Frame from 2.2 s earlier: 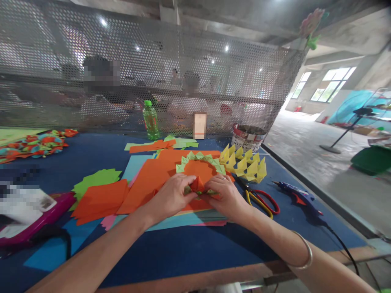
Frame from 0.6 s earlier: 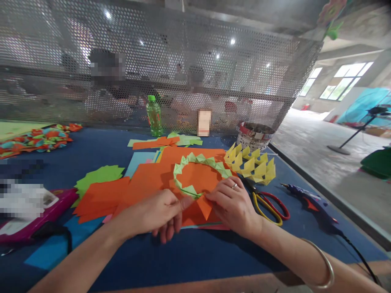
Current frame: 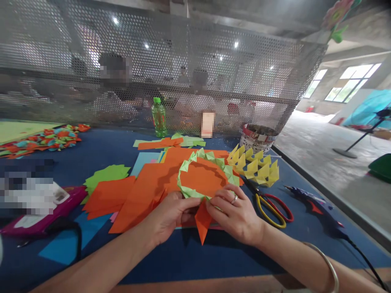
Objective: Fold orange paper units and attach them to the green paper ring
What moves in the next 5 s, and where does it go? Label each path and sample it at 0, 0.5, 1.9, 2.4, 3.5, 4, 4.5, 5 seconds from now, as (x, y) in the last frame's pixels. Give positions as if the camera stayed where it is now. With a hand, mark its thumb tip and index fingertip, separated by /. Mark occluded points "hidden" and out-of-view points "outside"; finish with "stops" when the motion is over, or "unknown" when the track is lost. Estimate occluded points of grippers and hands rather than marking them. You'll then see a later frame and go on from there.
green paper ring: (206, 177) (209, 174) (204, 178) (201, 176) (189, 160) (189, 164) (191, 168) (189, 163)
folded orange paper unit: (203, 221) (201, 224) (215, 197) (227, 183) hidden hidden (231, 183) (230, 173)
left hand: (207, 200)/(208, 196) (210, 201)/(206, 195) (204, 196)/(203, 195) (198, 194)/(195, 191) (176, 176)/(180, 175) (179, 176)/(180, 175) stops
right hand: (211, 208)/(209, 208) (211, 210)/(207, 212) (215, 200)/(210, 199) (232, 182)/(224, 179) (253, 180)/(247, 183) (253, 186)/(248, 189) (231, 179)/(229, 183) (228, 169)/(228, 176)

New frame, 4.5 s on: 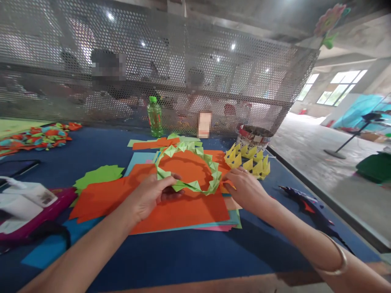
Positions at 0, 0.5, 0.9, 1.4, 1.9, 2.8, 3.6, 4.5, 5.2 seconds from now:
green paper ring: (188, 168) (186, 163) (193, 173) (196, 174) (196, 175) (198, 174) (206, 172) (204, 168) (202, 168)
folded orange paper unit: (227, 184) (226, 174) (231, 165) (217, 177) (215, 185) (211, 187) (196, 219) (194, 217) (188, 215)
left hand: (177, 181)/(179, 177) (176, 178)/(177, 175) (184, 186)/(183, 183) (188, 191)/(187, 188) (189, 190)/(187, 188) (191, 193)/(189, 188) (193, 197)/(191, 190) (196, 195)/(193, 189) (194, 194)/(190, 188)
right hand: (227, 180)/(225, 183) (225, 169)/(224, 177) (234, 163)/(233, 159) (226, 179)/(213, 173) (220, 184)/(207, 181) (216, 189)/(207, 184) (202, 219)/(194, 214) (202, 218)/(194, 214) (201, 218)/(192, 206)

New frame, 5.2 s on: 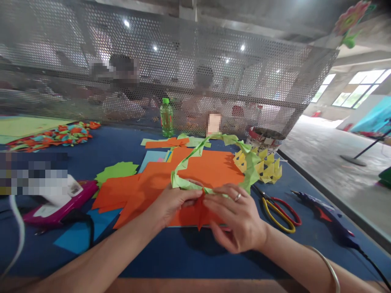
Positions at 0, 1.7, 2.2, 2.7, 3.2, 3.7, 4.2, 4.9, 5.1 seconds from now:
green paper ring: (214, 167) (236, 189) (228, 186) (225, 180) (223, 184) (224, 185) (222, 183) (226, 179) (225, 179)
folded orange paper unit: (200, 212) (200, 208) (200, 206) (201, 207) (198, 205) (199, 205) (194, 209) (201, 208) (198, 212)
left hand: (206, 192)/(201, 186) (212, 196)/(205, 200) (214, 195)/(205, 199) (213, 196)/(205, 200) (209, 192)/(204, 195) (209, 193)/(205, 195) (207, 196)/(205, 198) (213, 196)/(208, 199) (212, 199)/(206, 199)
right hand: (213, 215)/(204, 204) (211, 189)/(214, 197) (217, 188)/(210, 185) (221, 203)/(210, 191) (267, 166)/(262, 158) (260, 176)/(253, 170) (211, 202)/(204, 195) (216, 200)/(210, 197) (215, 200)/(209, 195)

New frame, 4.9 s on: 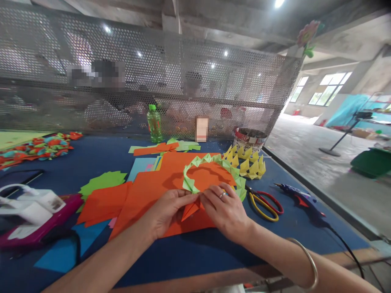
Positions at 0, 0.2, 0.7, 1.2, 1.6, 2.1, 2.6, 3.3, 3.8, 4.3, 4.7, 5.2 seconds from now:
green paper ring: (214, 179) (212, 179) (210, 185) (210, 183) (210, 183) (213, 186) (212, 189) (210, 200) (208, 201) (207, 200) (207, 204) (207, 204)
folded orange paper unit: (191, 209) (189, 213) (189, 211) (190, 208) (189, 208) (189, 212) (180, 210) (173, 214) (174, 214) (175, 214) (175, 214) (176, 210)
blue hot glue gun: (302, 199) (302, 199) (302, 199) (302, 196) (304, 200) (297, 188) (248, 185) (231, 198) (222, 199) (217, 187) (203, 169) (213, 182)
left hand: (202, 196)/(198, 200) (201, 199)/(196, 200) (200, 199)/(195, 198) (198, 197)/(193, 196) (198, 197)/(193, 196) (201, 199)/(194, 199) (193, 200)/(187, 201) (179, 208)/(175, 210) (179, 203)/(177, 190) (178, 206)/(181, 208) (178, 205)/(182, 205) (178, 205)/(178, 205)
right hand: (205, 200)/(200, 197) (204, 200)/(198, 196) (273, 193)/(268, 191) (306, 197)/(317, 210) (305, 209)/(314, 215) (288, 203)/(294, 210) (237, 198)/(250, 204) (225, 210)/(229, 207) (219, 209)/(222, 203) (219, 199)/(223, 196) (202, 187)/(217, 189) (214, 197)/(222, 199)

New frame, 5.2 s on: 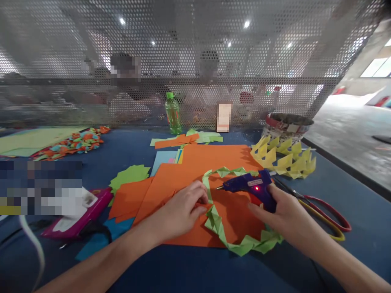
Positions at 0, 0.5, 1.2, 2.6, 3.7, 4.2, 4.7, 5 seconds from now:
blue hot glue gun: (252, 186) (245, 193) (239, 199) (239, 200) (244, 200) (251, 194) (254, 188) (254, 188)
left hand: (205, 206)/(205, 207) (201, 206)/(200, 208) (199, 210)/(197, 211) (199, 210)/(197, 211) (199, 210)/(196, 211) (201, 209)/(198, 211) (206, 198)/(203, 203) (208, 200)/(204, 204)
right hand: (249, 202)/(258, 204) (247, 208)/(254, 212) (247, 213)/(248, 214) (250, 217)/(248, 214) (257, 218)/(255, 218) (260, 212)/(269, 218) (262, 206)/(272, 213) (263, 207)/(272, 212)

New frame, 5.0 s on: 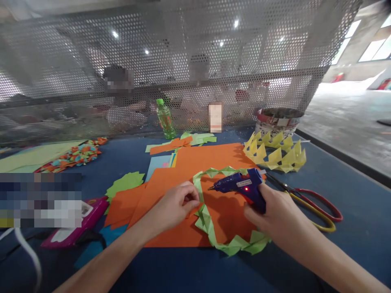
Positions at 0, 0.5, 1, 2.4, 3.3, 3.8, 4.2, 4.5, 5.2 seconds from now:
folded orange paper unit: (192, 212) (192, 214) hidden hidden hidden hidden hidden (193, 209) (189, 202)
blue hot glue gun: (242, 185) (242, 185) (243, 185) (242, 185) (242, 186) (242, 186) (243, 185) (253, 179) (294, 195)
left hand: (199, 201)/(195, 205) (199, 203)/(195, 208) (200, 202)/(201, 209) (199, 204)/(203, 212) (185, 220)/(206, 216) (182, 220)/(207, 210) (186, 217)/(207, 214) (187, 200)/(206, 195) (187, 201)/(204, 200)
right hand: (251, 204)/(259, 208) (252, 205)/(259, 207) (252, 205)/(260, 209) (252, 205)/(260, 209) (251, 205)/(259, 209) (252, 206)/(260, 210) (251, 205)/(260, 209) (254, 201)/(265, 204) (291, 221)/(301, 229)

